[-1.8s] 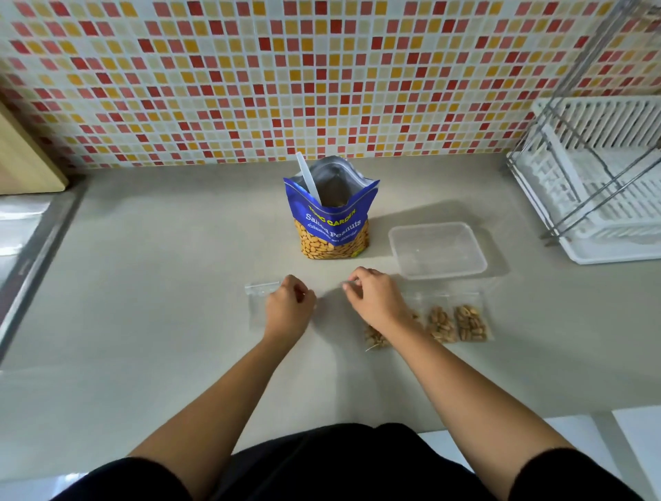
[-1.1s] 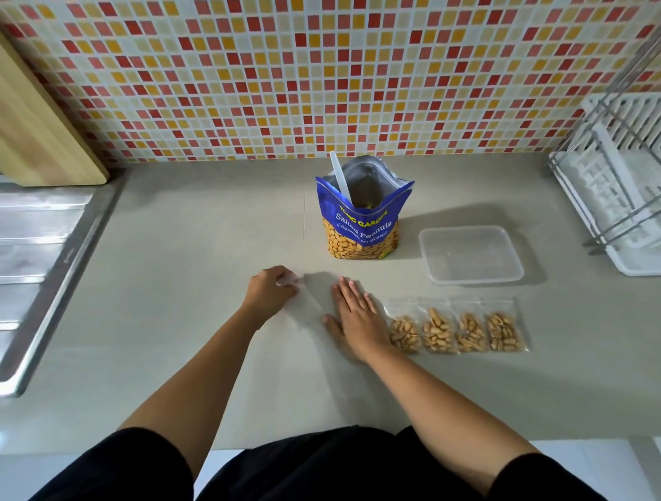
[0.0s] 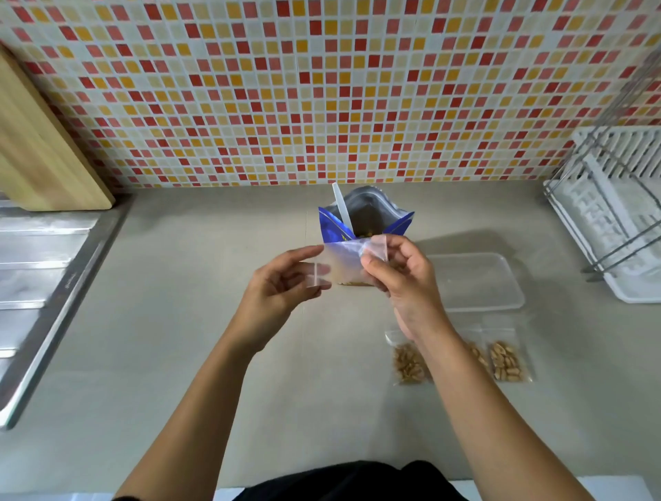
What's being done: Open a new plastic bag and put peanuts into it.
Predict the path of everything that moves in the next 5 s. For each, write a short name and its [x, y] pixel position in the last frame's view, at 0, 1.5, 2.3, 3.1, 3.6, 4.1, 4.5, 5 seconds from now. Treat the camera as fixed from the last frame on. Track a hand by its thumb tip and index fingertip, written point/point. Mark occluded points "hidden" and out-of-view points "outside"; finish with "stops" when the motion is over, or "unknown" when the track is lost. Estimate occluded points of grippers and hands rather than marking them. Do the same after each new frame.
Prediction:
small clear zip bag: [349, 261] [387, 246] [383, 206] [386, 186] [385, 190] [409, 185] [405, 212] [408, 213]
white plastic spoon: [342, 208] [342, 208] [342, 208] [342, 208] [342, 208] [342, 208] [363, 207] [363, 218]
left hand: [315, 285]/[323, 253] [363, 249]/[370, 231] [351, 205]/[356, 199] [359, 181]/[367, 176] [354, 184]/[362, 184] [342, 172]/[330, 170] [362, 197]/[352, 202] [344, 204]/[355, 211]
right hand: [362, 257]/[372, 239] [405, 232]/[415, 215] [416, 196]/[433, 174] [363, 217]/[380, 156] [360, 209]/[374, 166] [387, 189]/[397, 163] [385, 211]/[392, 188] [390, 212]/[395, 189]

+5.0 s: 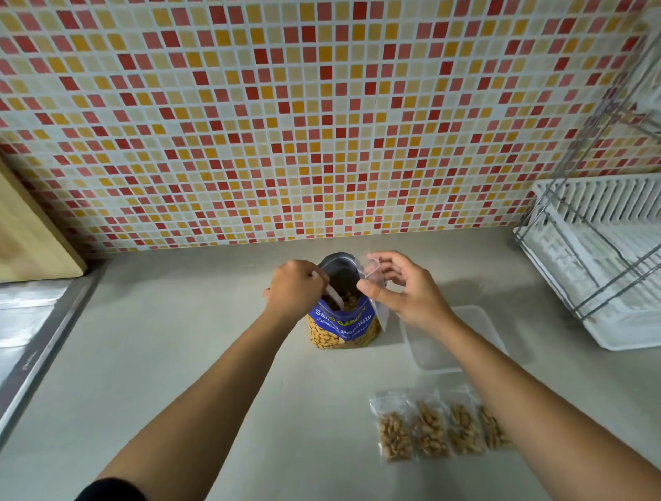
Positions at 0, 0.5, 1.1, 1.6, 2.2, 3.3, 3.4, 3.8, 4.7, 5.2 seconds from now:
small clear zip bag: [377, 289] [386, 280] [378, 276] [366, 273] [358, 273] [375, 284] [374, 284] [376, 287] [387, 274] [362, 268]
white plastic spoon: [333, 294] [332, 282] [294, 264] [306, 243] [320, 230] [338, 288] [343, 294] [335, 283] [298, 255] [319, 226]
left hand: [317, 272]/[328, 279] [303, 259]/[310, 265] [267, 238]/[273, 243] [281, 214]/[285, 218] [308, 192]/[314, 201] [330, 268]/[333, 274] [335, 276]/[336, 282] [315, 261]/[322, 267] [266, 235]/[269, 235] [304, 193]/[309, 203]
right hand: [360, 285]/[366, 257] [368, 276]/[377, 248] [354, 289]/[368, 256] [339, 285]/[354, 254] [330, 283]/[345, 256] [360, 277]/[371, 255] [359, 279]/[371, 255] [362, 281]/[372, 257] [362, 284]/[376, 252] [335, 273]/[352, 243]

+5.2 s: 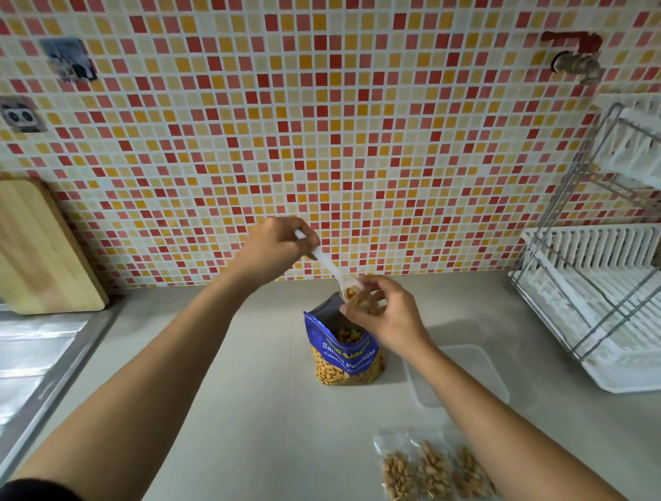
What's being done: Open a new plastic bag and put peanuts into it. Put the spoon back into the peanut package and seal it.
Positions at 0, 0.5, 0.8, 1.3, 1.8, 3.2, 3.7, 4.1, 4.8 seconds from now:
small clear zip bag: [366, 301] [383, 296] [391, 297] [374, 318] [372, 426] [362, 478] stops
white plastic spoon: [328, 263] [328, 280] [326, 323] [326, 323] [326, 323] [326, 323] [336, 329] [325, 325] [269, 406]
left hand: [316, 235]/[320, 244] [321, 260]/[323, 261] [328, 290]/[318, 273] [359, 339]/[365, 335] [369, 433]/[370, 440] [314, 301]/[299, 297] [332, 311]/[335, 307] [296, 352]/[298, 341] [268, 434]/[262, 437]
right hand: [341, 306]/[356, 280] [367, 286]/[385, 271] [377, 278]/[397, 270] [376, 299]/[386, 294] [378, 398]/[385, 399] [371, 310]/[377, 294] [373, 307]/[370, 320] [376, 307]/[372, 312] [376, 309]/[374, 312]

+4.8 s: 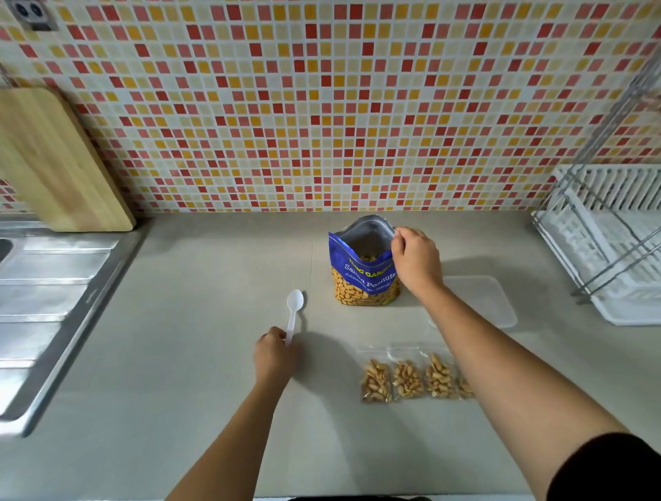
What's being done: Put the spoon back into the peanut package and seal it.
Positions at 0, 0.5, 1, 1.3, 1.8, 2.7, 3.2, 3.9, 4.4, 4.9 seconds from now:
blue salted peanut package: [365, 267] [365, 267] [369, 265] [367, 267] [363, 271] [372, 277] [370, 272] [372, 270] [368, 247] [357, 197]
left hand: [292, 339]/[287, 342] [290, 319]/[281, 325] [356, 254]/[361, 224] [349, 245]/[359, 232] [351, 251]/[350, 243] [394, 241]/[388, 242] [365, 240]/[357, 235] [330, 248]/[318, 239] [340, 246]/[332, 250] [335, 195]/[326, 200]
right hand: [400, 232]/[396, 237] [399, 231]/[394, 235] [384, 272]/[388, 227] [390, 262]/[384, 236] [393, 253]/[395, 249] [403, 250]/[399, 248] [401, 251]/[399, 247] [404, 252]/[412, 232] [373, 260]/[391, 250] [364, 209]/[381, 199]

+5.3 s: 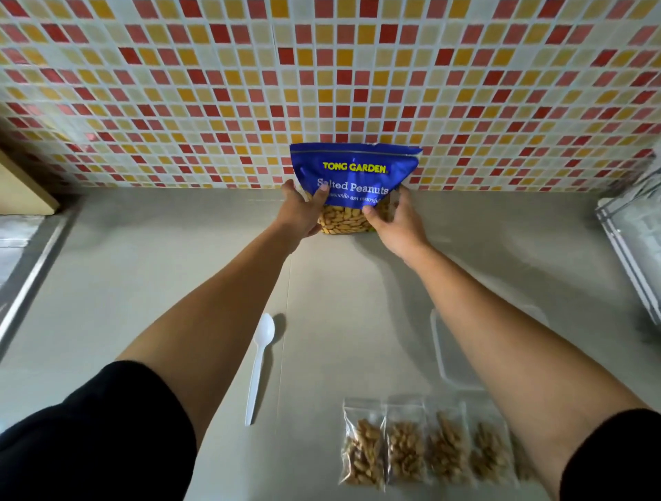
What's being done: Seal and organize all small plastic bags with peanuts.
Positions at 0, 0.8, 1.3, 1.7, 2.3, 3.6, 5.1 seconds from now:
small clear zip bag: [364, 446] [363, 445] [353, 438] [358, 428] [358, 443] [371, 445] [315, 468]
left hand: [324, 180]/[300, 182] [352, 417]/[345, 383] [341, 412]/[335, 414] [347, 403]/[344, 397] [344, 393]/[339, 378] [349, 386]/[347, 387] [321, 407]/[328, 386]
right hand: [365, 205]/[391, 189] [374, 408]/[373, 387] [362, 408]/[373, 404] [367, 376]/[365, 384] [368, 379]/[366, 383] [385, 380]/[380, 387] [403, 409]/[395, 384]

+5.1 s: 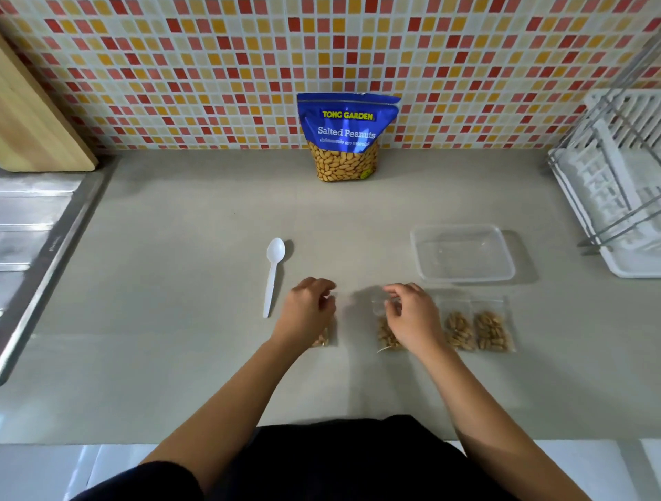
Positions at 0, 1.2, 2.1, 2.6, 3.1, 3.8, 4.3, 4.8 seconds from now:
small zip bag of peanuts: [388, 327] [380, 301] [379, 304] [365, 306] [347, 321] [353, 319] stops
small zip bag of peanuts: [431, 327] [431, 327] [431, 327] [431, 327] [431, 327] [430, 325] [427, 324] [418, 294]
left hand: [326, 297]/[330, 284] [362, 272]/[367, 273] [348, 272]/[349, 277] [355, 297]/[347, 292] [339, 316]/[326, 313] [414, 302]/[408, 286] [406, 303]/[400, 296] [398, 268]/[396, 269]
right hand: [390, 300]/[384, 285] [385, 273]/[383, 271] [385, 268]/[382, 271] [375, 274]/[372, 280] [359, 296]/[362, 297] [439, 307]/[439, 290] [434, 299]/[433, 294] [417, 267]/[415, 273]

